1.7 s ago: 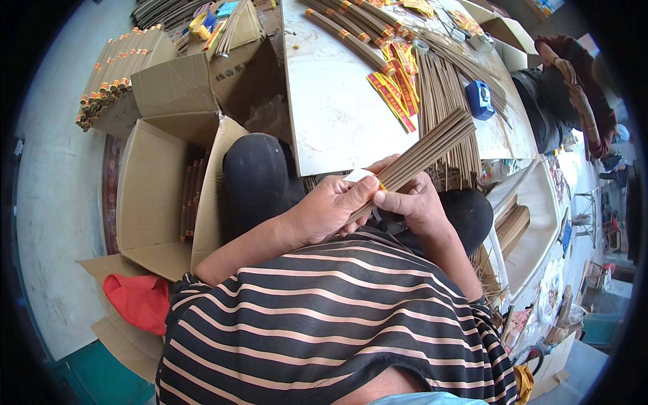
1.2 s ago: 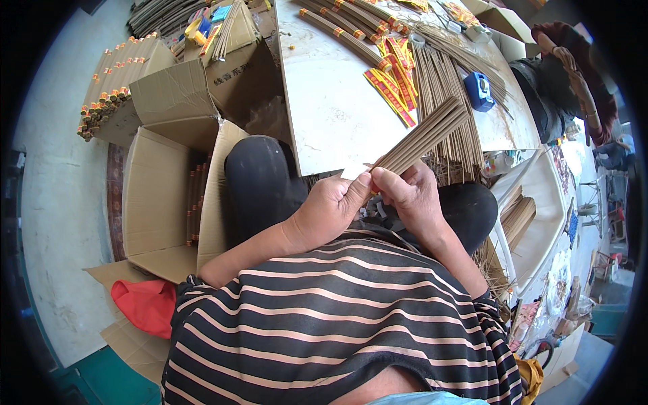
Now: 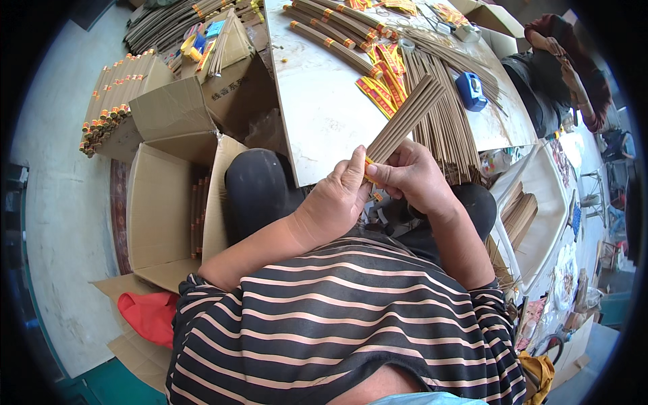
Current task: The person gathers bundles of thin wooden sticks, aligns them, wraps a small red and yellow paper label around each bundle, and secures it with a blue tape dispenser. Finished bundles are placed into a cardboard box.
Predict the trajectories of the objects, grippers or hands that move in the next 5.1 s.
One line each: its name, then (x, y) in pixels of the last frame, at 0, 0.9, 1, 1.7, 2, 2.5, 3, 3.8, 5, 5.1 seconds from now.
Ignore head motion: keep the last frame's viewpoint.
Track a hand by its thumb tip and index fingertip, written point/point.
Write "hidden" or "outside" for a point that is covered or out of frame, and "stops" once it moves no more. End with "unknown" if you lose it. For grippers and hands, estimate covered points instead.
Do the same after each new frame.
bundle of thin wooden sticks: (377, 154) (379, 154) (383, 153) (409, 113) (413, 114) (405, 116) (410, 120) (409, 120) (395, 141) (394, 139)
red and yellow paper label: (368, 165) (366, 169) (370, 167) (401, 125) (406, 127) (399, 130) (404, 131) (403, 130) (393, 142) (393, 141)
piece of clear tape: hidden hidden hidden hidden hidden hidden (474, 99) (476, 106) (407, 149) (405, 148)
left hand: (367, 187)/(361, 146) (366, 168)/(376, 175) (368, 167)/(378, 174) (402, 117)/(404, 133) (406, 120)/(407, 134) (401, 122)/(402, 137) (404, 122)/(407, 139) (403, 121)/(406, 137) (409, 154)/(402, 152) (408, 155)/(402, 151)
right hand: (368, 167)/(370, 159) (374, 180)/(377, 162) (376, 177)/(379, 161) (474, 102)/(479, 106) (468, 97)/(471, 101) (474, 95)/(474, 98) (478, 104)/(479, 108) (476, 104)/(478, 109) (411, 153)/(411, 159) (409, 152)/(410, 157)

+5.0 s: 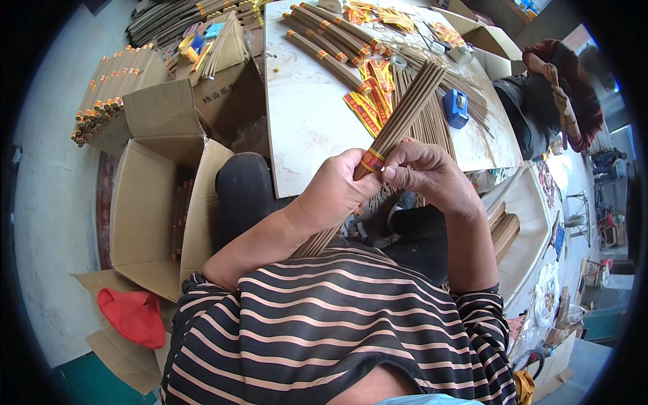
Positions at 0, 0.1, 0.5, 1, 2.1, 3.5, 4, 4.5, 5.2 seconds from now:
bundle of thin wooden sticks: (374, 160) (372, 159) (371, 159) (375, 156) (386, 152) (387, 149) (367, 114) (370, 129) (364, 125)
red and yellow paper label: (372, 161) (371, 160) (370, 160) (373, 159) (378, 168) (373, 177) (360, 133) (360, 152) (353, 162)
left hand: (386, 174)/(381, 171) (386, 174)/(381, 170) (381, 176)/(378, 173) (383, 168)/(380, 174) (369, 151)/(392, 146) (361, 155)/(396, 149) (350, 120)/(363, 135) (342, 134)/(364, 151) (343, 140)/(389, 142)
right hand: (387, 174)/(388, 179) (386, 173)/(387, 177) (380, 169)/(389, 172) (379, 164)/(393, 173) (386, 173)/(395, 171) (373, 170)/(361, 166) (378, 147)/(362, 123) (372, 170)/(352, 145) (372, 156)/(354, 128)

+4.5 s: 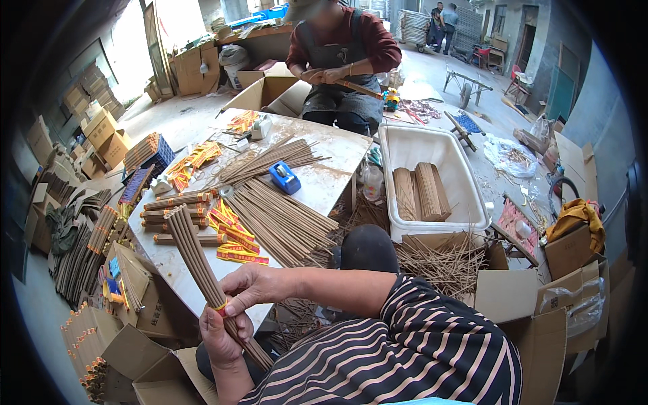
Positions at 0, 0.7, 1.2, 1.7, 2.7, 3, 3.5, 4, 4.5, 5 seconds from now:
bundle of thin wooden sticks: (214, 292) (210, 293) (195, 276) (200, 288) (200, 317) (205, 317) (210, 305) (179, 292) (188, 279) (189, 280)
red and yellow paper label: (222, 308) (225, 316) (204, 288) hidden hidden hidden hidden hidden hidden hidden
left hand: (205, 309)/(229, 300) (204, 314)/(234, 282) (204, 290)/(203, 275) (190, 274)/(183, 267) (144, 273)/(139, 262) (147, 276)/(142, 263) (139, 290)/(132, 260) (168, 269)/(163, 279) (172, 243)/(172, 254) (176, 246)/(176, 253)
right hand: (229, 315)/(215, 309) (228, 304)/(210, 296) (241, 263)/(233, 260) (212, 306)/(196, 277) (199, 333)/(205, 321) (208, 334)/(214, 321) (200, 323)/(205, 313) (188, 311)/(177, 292) (182, 287)/(179, 273) (183, 289)/(179, 277)

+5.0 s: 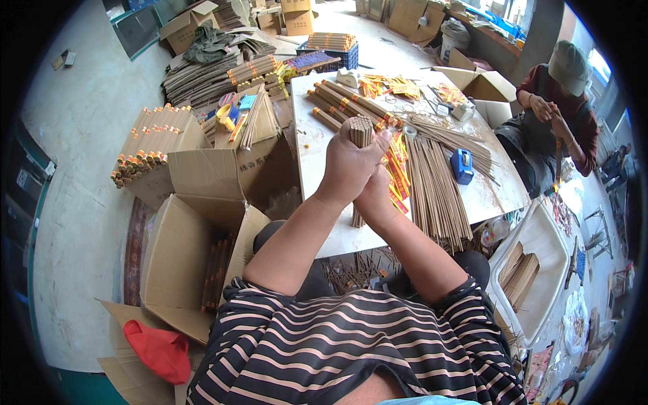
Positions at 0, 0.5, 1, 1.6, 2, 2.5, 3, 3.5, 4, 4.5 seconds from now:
bundle of thin wooden sticks: (360, 170) (365, 157) (375, 246) (336, 295) (342, 292) (343, 267) (334, 258) (332, 258) (333, 259) hidden
left hand: (387, 137)/(376, 141) (388, 139)/(371, 146) (395, 246)/(395, 230) (377, 253)/(380, 270) (366, 255)/(372, 275) (361, 245)/(365, 264) (349, 236)/(355, 256) stops
right hand: (341, 171)/(345, 160) (363, 183)/(362, 159) (386, 213)/(393, 214) (380, 237)/(377, 245) (374, 263)/(365, 251) (396, 207)/(397, 207) (389, 197)/(398, 192) (400, 187)/(404, 189) (387, 200)/(397, 198) (392, 197)/(399, 199)

